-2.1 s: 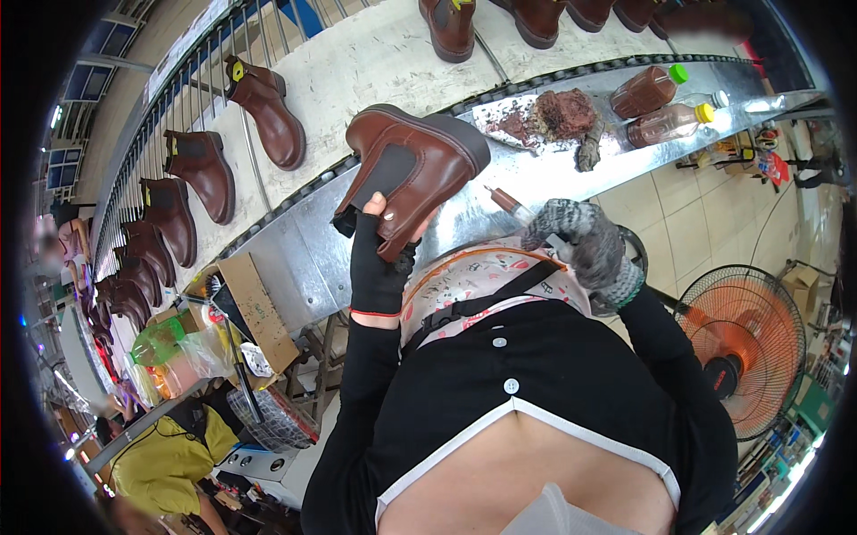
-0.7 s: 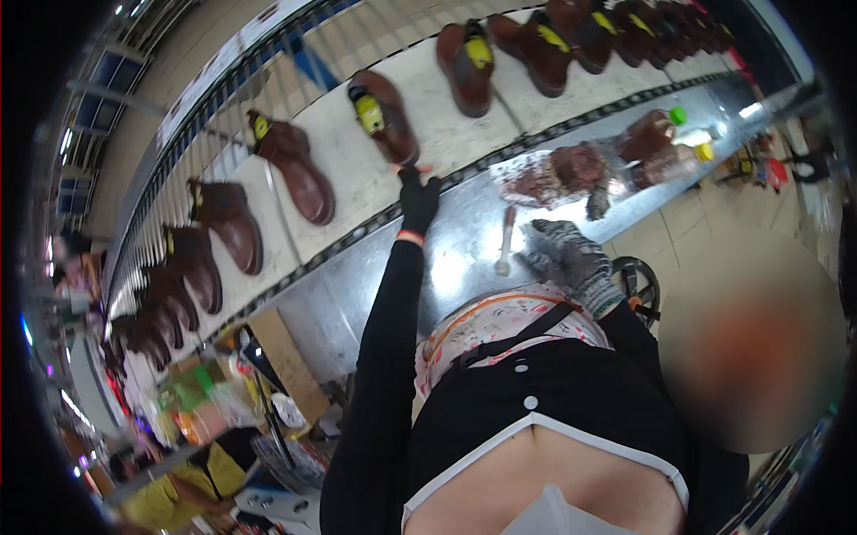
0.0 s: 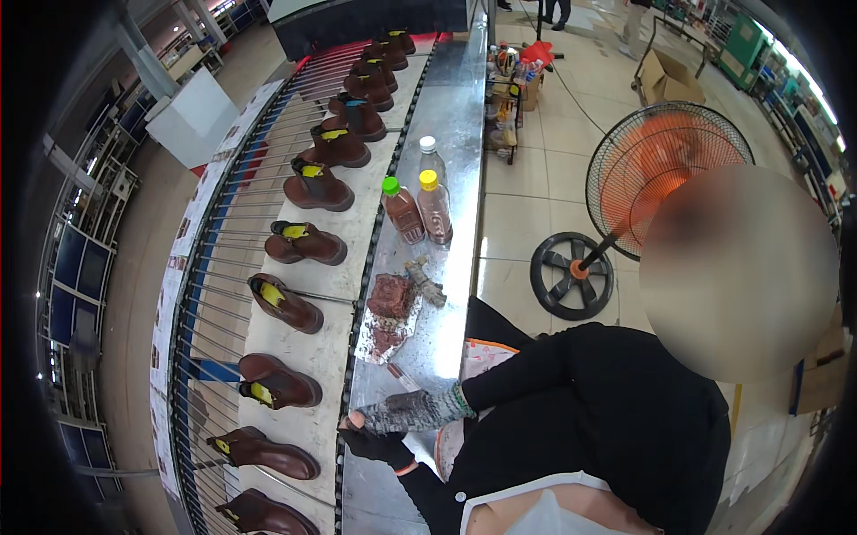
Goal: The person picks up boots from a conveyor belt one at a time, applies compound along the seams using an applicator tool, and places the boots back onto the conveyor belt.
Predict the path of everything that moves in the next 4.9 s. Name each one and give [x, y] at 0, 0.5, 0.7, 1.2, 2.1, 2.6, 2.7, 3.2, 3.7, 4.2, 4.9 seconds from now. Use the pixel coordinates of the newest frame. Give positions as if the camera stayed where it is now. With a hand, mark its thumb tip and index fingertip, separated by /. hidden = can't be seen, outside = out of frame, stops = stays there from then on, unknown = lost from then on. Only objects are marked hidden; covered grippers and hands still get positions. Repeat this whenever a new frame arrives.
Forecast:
brown leather ankle boot: [265, 452] [265, 452] [265, 452] [261, 449] [341, 475] [363, 481] [362, 484] [335, 493] [333, 502] [331, 504] [327, 500]
syringe applicator with brown compound: [403, 379] [405, 351] [407, 339] [409, 310] [411, 308] [420, 315] [419, 313] [417, 314] [357, 423] [355, 431] [360, 450]
left hand: [351, 417]/[358, 418] [375, 428]/[373, 429] [384, 431]/[382, 431] [282, 433]/[269, 455] [398, 462]/[362, 478] [294, 458]/[316, 440] [293, 462]/[320, 449] [306, 514]/[340, 490] [307, 514]/[349, 490] [306, 517]/[347, 491] [308, 527]/[299, 514]
right hand: [375, 425]/[358, 421] [408, 402]/[385, 378] [411, 406]/[397, 385] [430, 331]/[417, 312] [432, 339]/[420, 303] [433, 332]/[426, 297] [435, 331]/[428, 301] [437, 329]/[431, 327] [414, 439]/[380, 427] [412, 445]/[378, 436] [404, 456]/[383, 455]

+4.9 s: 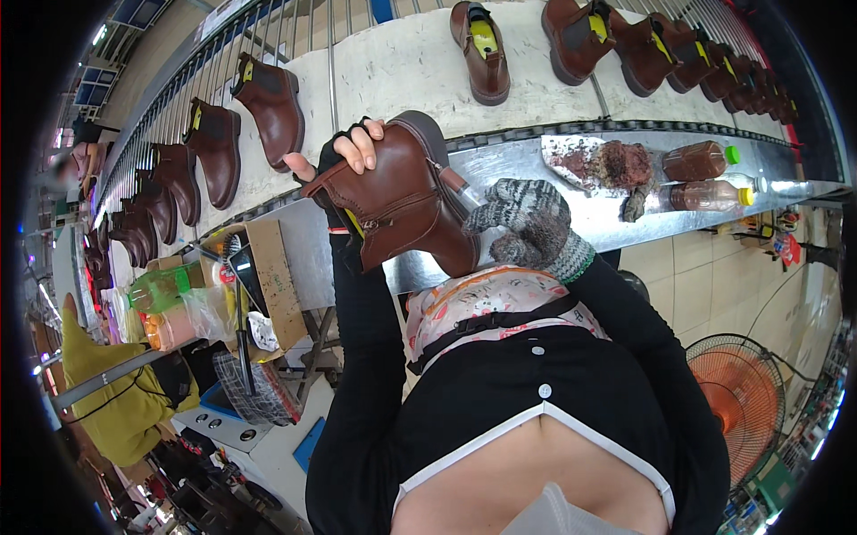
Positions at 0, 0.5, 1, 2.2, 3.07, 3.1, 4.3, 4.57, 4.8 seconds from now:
brown leather ankle boot: [399, 194] [384, 190] [379, 194] [411, 184] [437, 211] [439, 212] [493, 211] [487, 204] [475, 180]
syringe applicator with brown compound: [465, 193] [458, 208] [459, 216] [518, 226] [529, 195] [527, 195] [572, 260] [570, 254] [617, 215]
left hand: [295, 176]/[323, 159] [279, 163]/[339, 169] [275, 166]/[331, 166] [303, 147]/[330, 126] [385, 227]/[346, 227] [389, 231]/[351, 231] [467, 237]/[477, 227] [447, 221]/[471, 216] [408, 192]/[445, 191]
right hand: [483, 252]/[472, 225] [479, 246]/[460, 235] [481, 250]/[463, 242] [545, 218]/[523, 239] [538, 201]/[523, 206] [536, 201]/[523, 205] [593, 303]/[577, 290] [589, 306]/[576, 289] [617, 246]/[614, 219]

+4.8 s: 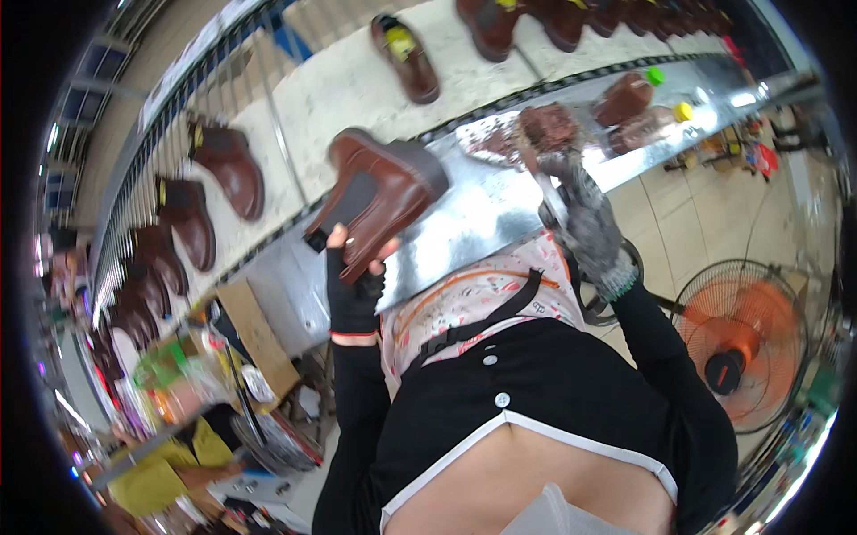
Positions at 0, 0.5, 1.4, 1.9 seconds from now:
brown leather ankle boot: [378, 198] [331, 104] [346, 140] [346, 140]
syringe applicator with brown compound: [544, 183] [499, 176] [493, 193] [493, 193]
left hand: [333, 227]/[369, 215] [314, 105]/[308, 111] [436, 368]/[434, 349] [423, 325]/[432, 331]
right hand: [552, 214]/[541, 188] [489, 219]/[494, 201] [495, 315]/[486, 296] [447, 345]/[440, 310]

